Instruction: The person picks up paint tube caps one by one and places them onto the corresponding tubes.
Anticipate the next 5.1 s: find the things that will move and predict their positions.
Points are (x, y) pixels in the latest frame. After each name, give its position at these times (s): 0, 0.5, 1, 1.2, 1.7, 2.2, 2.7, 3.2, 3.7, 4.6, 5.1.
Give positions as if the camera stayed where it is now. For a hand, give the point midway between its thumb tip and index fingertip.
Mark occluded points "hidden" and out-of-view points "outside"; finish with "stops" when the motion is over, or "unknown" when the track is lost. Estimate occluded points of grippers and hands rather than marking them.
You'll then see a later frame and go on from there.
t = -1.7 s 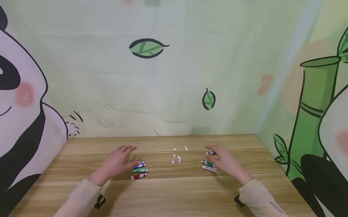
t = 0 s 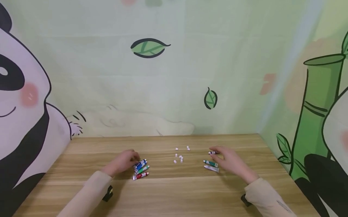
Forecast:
dark blue paint tube: (141, 163) (141, 163) (141, 163) (141, 163) (140, 162) (140, 163) (140, 162) (140, 162) (140, 162) (137, 138) (136, 120)
small white cap: (182, 161) (182, 161) (182, 161) (182, 161) (182, 161) (182, 161) (182, 161) hidden hidden (184, 157) (191, 151)
left hand: (139, 157) (140, 157) (142, 159) (141, 160) (141, 160) (140, 161) (140, 160) (140, 160) (139, 160) (138, 138) (136, 121)
right hand: (205, 149) (204, 149) (204, 149) (202, 150) (193, 150) (181, 151) (177, 156) (177, 158) (177, 159) (182, 152) (189, 148)

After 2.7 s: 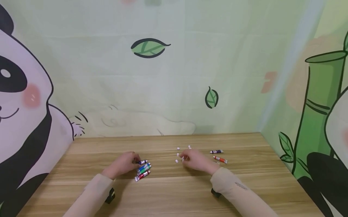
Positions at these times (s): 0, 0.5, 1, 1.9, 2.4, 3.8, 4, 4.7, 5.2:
dark blue paint tube: (142, 162) (142, 162) (141, 162) (139, 138) (138, 119) (148, 114) (152, 115) (166, 120) (170, 123)
small white cap: (183, 160) hidden hidden (186, 156) (192, 150) (205, 113) (199, 115) (186, 119) (181, 123)
left hand: (142, 160) (141, 160) (141, 160) (139, 138) (137, 121) (147, 115) (150, 116) (162, 121) (167, 123)
right hand: (179, 156) (178, 158) (178, 158) (183, 152) (190, 147) (200, 113) (194, 115) (182, 118) (179, 121)

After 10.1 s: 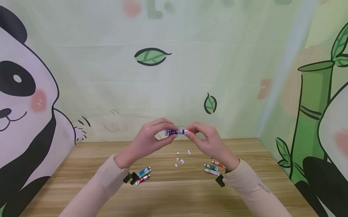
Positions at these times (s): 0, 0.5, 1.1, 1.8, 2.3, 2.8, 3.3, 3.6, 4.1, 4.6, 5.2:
dark blue paint tube: (175, 132) (174, 132) (174, 133) (169, 129) (161, 127) (142, 123) (127, 123) (121, 124) (107, 130) (105, 141) (106, 154)
small white cap: (186, 131) (185, 131) (185, 132) (179, 127) (171, 125) (151, 120) (135, 118) (128, 119) (113, 125) (111, 136) (110, 151)
left hand: (175, 132) (172, 133) (171, 135) (166, 131) (159, 128) (141, 125) (127, 124) (122, 125) (111, 131) (109, 140) (111, 153)
right hand: (182, 133) (181, 132) (181, 132) (183, 131) (184, 132) (188, 132) (192, 133) (193, 134) (195, 134) (193, 136) (193, 137)

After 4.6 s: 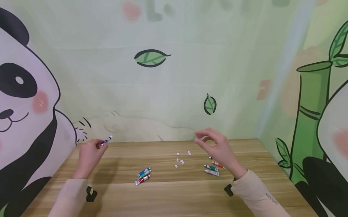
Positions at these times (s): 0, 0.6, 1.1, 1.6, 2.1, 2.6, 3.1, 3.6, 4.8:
dark blue paint tube: (105, 142) (106, 154) (110, 160) (111, 161) stops
small white cap: (111, 137) (111, 151) (113, 159) stops
left hand: (109, 141) (111, 154) (113, 159) (113, 162) (113, 163) (112, 164) (114, 163) (134, 162) (144, 173)

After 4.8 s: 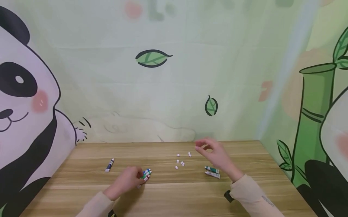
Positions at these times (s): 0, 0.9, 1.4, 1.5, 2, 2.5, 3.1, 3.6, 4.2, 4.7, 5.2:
small white cap: (177, 168) (177, 168) (177, 168) (177, 168) (177, 168) (176, 166) hidden hidden (178, 154) (181, 125) (189, 111)
right hand: (192, 143) (175, 156) (174, 161) (173, 161) (173, 163) (173, 163) (175, 165) (176, 164) (176, 153) (178, 124) (186, 112)

